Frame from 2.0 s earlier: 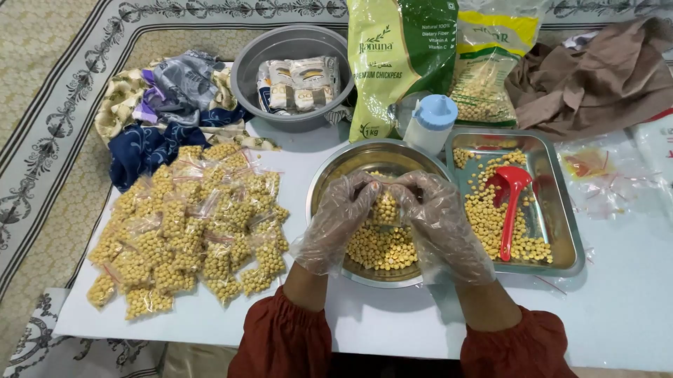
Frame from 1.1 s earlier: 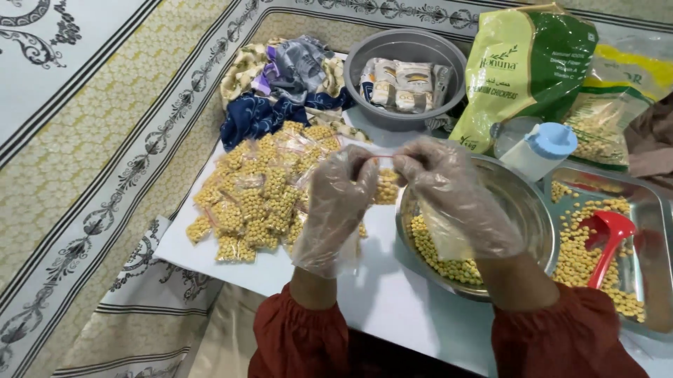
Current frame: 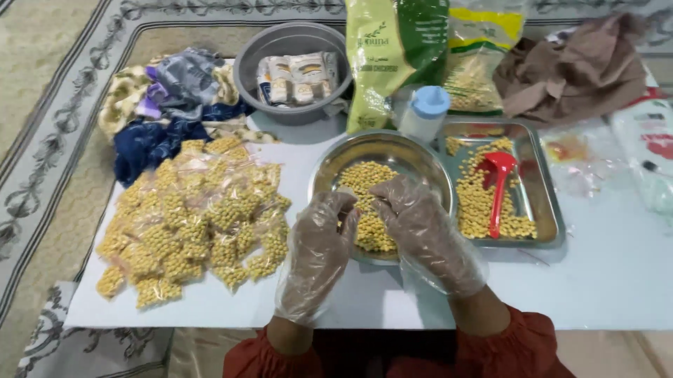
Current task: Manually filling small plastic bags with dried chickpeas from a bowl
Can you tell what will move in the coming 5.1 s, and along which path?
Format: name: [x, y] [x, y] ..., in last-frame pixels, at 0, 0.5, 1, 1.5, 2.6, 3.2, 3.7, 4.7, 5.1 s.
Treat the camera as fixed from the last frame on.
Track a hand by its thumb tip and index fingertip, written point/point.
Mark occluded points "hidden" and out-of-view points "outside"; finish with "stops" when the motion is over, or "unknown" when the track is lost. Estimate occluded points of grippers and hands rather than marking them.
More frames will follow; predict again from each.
small clear zip bag with red seal: hidden hidden hidden hidden [386, 169] [368, 178] [365, 178] [371, 184] [373, 183]
left hand: [355, 210]/[356, 201] [527, 200]/[534, 195] [585, 189]/[581, 184] [574, 180]/[566, 164] [376, 165]/[375, 159] [357, 171]/[360, 164] [360, 163]/[361, 159] [364, 171]/[365, 160] [369, 174]/[371, 160]
right hand: [375, 189]/[371, 183] [593, 192]/[595, 182] [537, 189]/[534, 187] [549, 185]/[549, 185] [393, 147]/[393, 140] [376, 170]/[370, 149] [373, 168]/[369, 156] [379, 173]/[377, 164] [380, 177]/[371, 173]

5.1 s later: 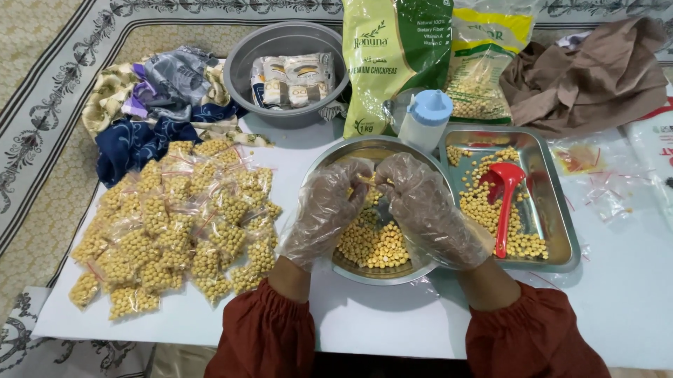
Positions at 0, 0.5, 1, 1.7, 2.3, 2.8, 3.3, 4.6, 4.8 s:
left hand: [368, 182]/[370, 168] [370, 182]/[373, 183] [380, 178]/[372, 180] [359, 195]/[358, 178] [362, 173]/[368, 174] [374, 188]/[367, 181] [378, 197]/[370, 170] [387, 204]/[377, 166] [376, 209]/[372, 181]
right hand: [380, 187]/[371, 181] [380, 185]/[372, 183] [376, 184]/[370, 194] [376, 184]/[372, 180] [367, 188]/[367, 185] [377, 197]/[361, 192] [391, 196]/[383, 191] [371, 188]/[366, 162] [362, 179]/[362, 165]

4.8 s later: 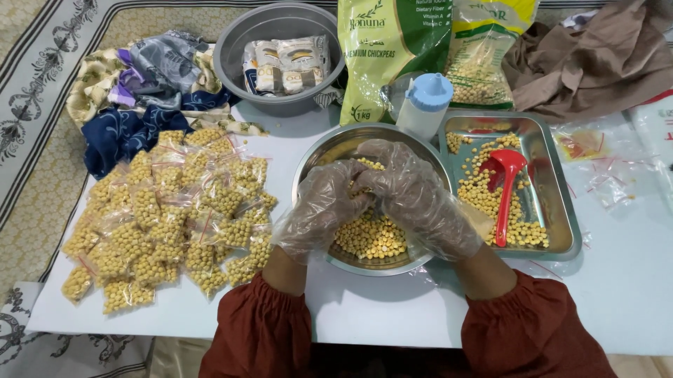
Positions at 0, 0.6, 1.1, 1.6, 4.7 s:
small clear zip bag with red seal: [361, 191] [359, 190] [360, 192] hidden [375, 199]
left hand: [373, 197]/[368, 170] [369, 191]/[367, 168] [370, 195]/[369, 177] [366, 196]/[360, 183] [386, 207]/[376, 194]
right hand: [357, 167]/[358, 152] [355, 189]/[347, 157] [351, 175]/[350, 145] [346, 184]/[342, 152] [381, 190]/[369, 185]

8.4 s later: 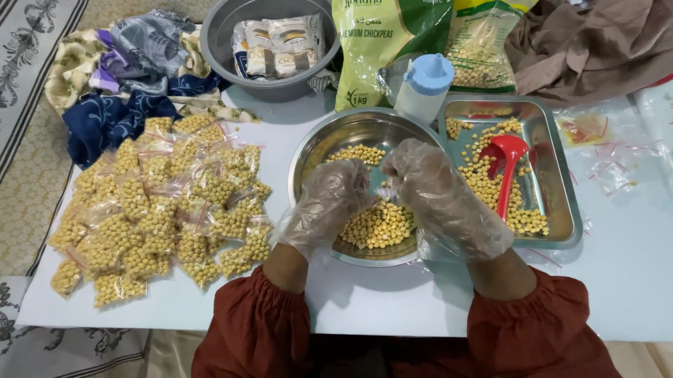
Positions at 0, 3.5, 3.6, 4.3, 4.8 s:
left hand: [382, 197]/[370, 189] [367, 203]/[357, 205] [368, 201]/[357, 203] [376, 191]/[377, 186] [378, 193]/[370, 187]
right hand: [378, 183]/[370, 169] [386, 179]/[367, 176] [387, 179]/[369, 181] [388, 173]/[386, 152] [397, 171]/[405, 153]

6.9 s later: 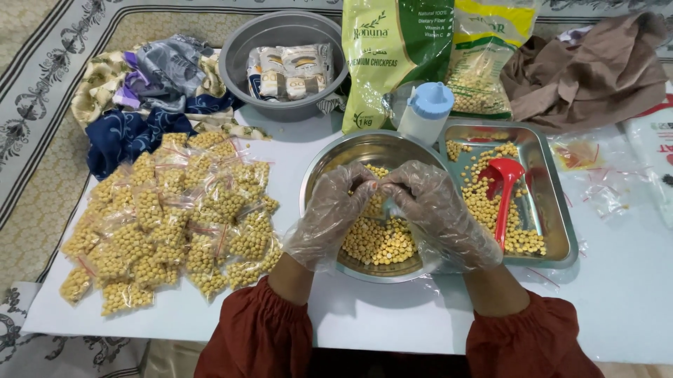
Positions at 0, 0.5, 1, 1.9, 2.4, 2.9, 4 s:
small clear zip bag with red seal: [377, 200] [382, 202] [384, 197] [383, 185] [383, 187] [387, 195] [383, 203]
left hand: [386, 183]/[391, 183] [392, 193]/[394, 188] [389, 183]/[392, 178] [376, 177]/[379, 175] [375, 178]/[375, 176] [387, 186]/[387, 184] [385, 184]/[388, 183]
right hand: [384, 184]/[384, 180] [379, 177]/[378, 174] [377, 195]/[377, 180] [394, 171]/[392, 177] [393, 171]/[392, 177] [388, 173]/[384, 179] [373, 184]/[378, 178]

